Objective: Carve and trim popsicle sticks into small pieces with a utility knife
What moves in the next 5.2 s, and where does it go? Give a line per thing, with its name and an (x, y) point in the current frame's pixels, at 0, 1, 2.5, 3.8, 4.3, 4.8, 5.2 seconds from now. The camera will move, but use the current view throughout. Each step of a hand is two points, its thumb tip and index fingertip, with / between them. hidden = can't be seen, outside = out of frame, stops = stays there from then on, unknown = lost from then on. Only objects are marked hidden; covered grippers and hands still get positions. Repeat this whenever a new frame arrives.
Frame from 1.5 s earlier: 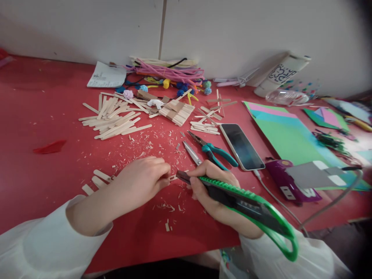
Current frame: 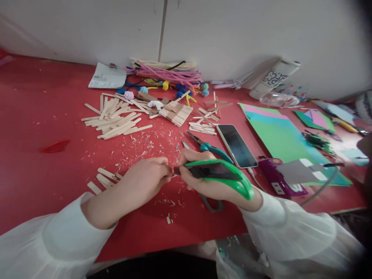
green utility knife: (214, 172) (216, 153) (220, 211) (225, 184) (227, 189) (224, 172) (226, 195)
left hand: (168, 174)/(167, 180) (164, 173)/(165, 183) (162, 172)/(162, 183) (161, 171)/(162, 181) (162, 172)/(165, 178) (165, 172)/(165, 179) (159, 172)/(165, 180)
right hand: (184, 170)/(185, 173) (186, 160)/(189, 160) (188, 185)/(189, 189) (187, 177)/(188, 176) (187, 180)/(188, 179) (188, 169)/(188, 170) (188, 179)/(187, 181)

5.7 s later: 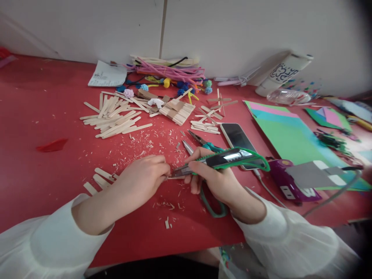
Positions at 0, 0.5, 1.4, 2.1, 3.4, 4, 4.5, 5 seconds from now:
green utility knife: (224, 160) (230, 183) (232, 222) (230, 192) (231, 207) (222, 165) (223, 155) (234, 178)
left hand: (164, 173)/(166, 180) (160, 172)/(162, 183) (162, 173)/(161, 183) (162, 173)/(161, 183) (159, 174)/(162, 184) (161, 173)/(164, 182) (163, 174)/(166, 180) (161, 167)/(167, 173)
right hand: (187, 162)/(191, 165) (188, 175)/(188, 177) (189, 188)/(188, 197) (190, 175)/(187, 180) (189, 184)/(189, 186) (185, 170)/(188, 171) (190, 161)/(192, 162) (191, 169)/(191, 170)

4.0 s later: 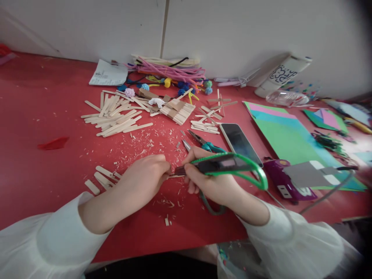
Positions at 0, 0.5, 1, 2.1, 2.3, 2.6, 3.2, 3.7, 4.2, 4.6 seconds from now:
green utility knife: (221, 164) (222, 154) (232, 176) (232, 196) (231, 195) (236, 205) (235, 209) (235, 207) (237, 209) (237, 188)
popsicle stick with carved slot: (174, 176) (174, 176) (172, 182) (166, 169) (172, 178) (173, 182) stops
left hand: (161, 172)/(164, 181) (163, 172)/(166, 179) (161, 165)/(167, 171) (160, 182)/(173, 152) (164, 195)/(178, 160) (165, 198)/(180, 165) (164, 197)/(181, 166) (164, 194)/(187, 165) (164, 195)/(186, 166) unknown
right hand: (185, 169)/(187, 170) (189, 160)/(192, 161) (191, 167)/(191, 168) (189, 178)/(185, 178) (189, 179)/(186, 179) (189, 189)/(183, 190) (190, 191)/(186, 195) (190, 191)/(187, 195) (195, 192)/(192, 201) (194, 184)/(191, 186)

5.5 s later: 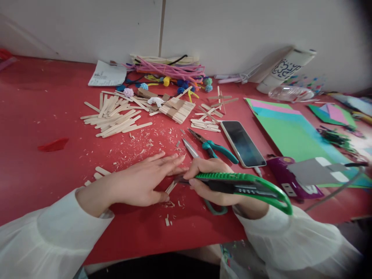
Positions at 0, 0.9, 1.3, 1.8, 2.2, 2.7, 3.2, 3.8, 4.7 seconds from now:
green utility knife: (235, 185) (247, 162) (249, 151) (234, 159) (223, 169) (242, 135) (215, 113) (218, 125) (222, 124)
popsicle stick with carved slot: (173, 184) (168, 186) (170, 160) (162, 168) (163, 171) (173, 177) stops
left hand: (166, 196)/(184, 167) (164, 170)/(168, 168) (157, 161)/(154, 164) (160, 169)/(164, 158) (164, 186)/(171, 153) (172, 184)/(168, 148) (161, 170)/(161, 166) (166, 187)/(170, 177) (161, 192)/(164, 170)
right hand: (193, 184)/(191, 186) (204, 158)/(205, 160) (210, 146)/(211, 147) (195, 156)/(195, 157) (188, 167)/(183, 162) (191, 151)/(193, 158) (184, 120)/(190, 126) (199, 120)/(201, 127) (198, 121)/(200, 129)

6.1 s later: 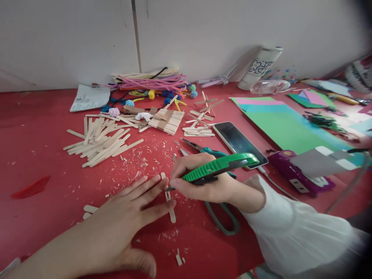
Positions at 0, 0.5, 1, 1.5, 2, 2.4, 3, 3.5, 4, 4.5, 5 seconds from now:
green utility knife: (213, 168) (211, 162) (216, 157) (216, 162) (219, 154) (219, 156) (214, 161) (221, 160) (220, 162) (219, 160) (213, 160)
popsicle stick with carved slot: (169, 198) (172, 205) (178, 205) (181, 208) (179, 205) (181, 205) (182, 207) (181, 205) (182, 207) stops
left hand: outside/(175, 204) (160, 278)/(177, 205) outside/(182, 212) outside/(182, 213) outside/(180, 211) outside/(183, 210) outside/(181, 209) outside/(182, 210) outside/(182, 210) stops
right hand: (171, 184)/(175, 190) (180, 186)/(182, 186) (184, 176)/(197, 186) (179, 185)/(191, 192) (183, 172)/(200, 184) (183, 173)/(199, 186) (175, 181)/(193, 190) (178, 170)/(194, 186) (177, 179)/(193, 190) (183, 182)/(195, 192) (172, 183)/(192, 192)

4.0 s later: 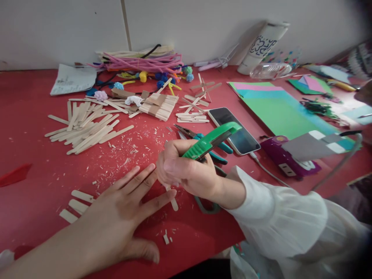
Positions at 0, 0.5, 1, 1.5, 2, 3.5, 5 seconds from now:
green utility knife: (206, 145) (205, 142) (199, 143) (205, 146) (215, 141) (209, 149) (233, 197)
right hand: (160, 163)/(178, 175) (164, 166)/(179, 176) (156, 168)/(176, 176) (158, 159)/(177, 172) (167, 147)/(182, 166) (156, 158)/(173, 176) (178, 188)/(166, 198)

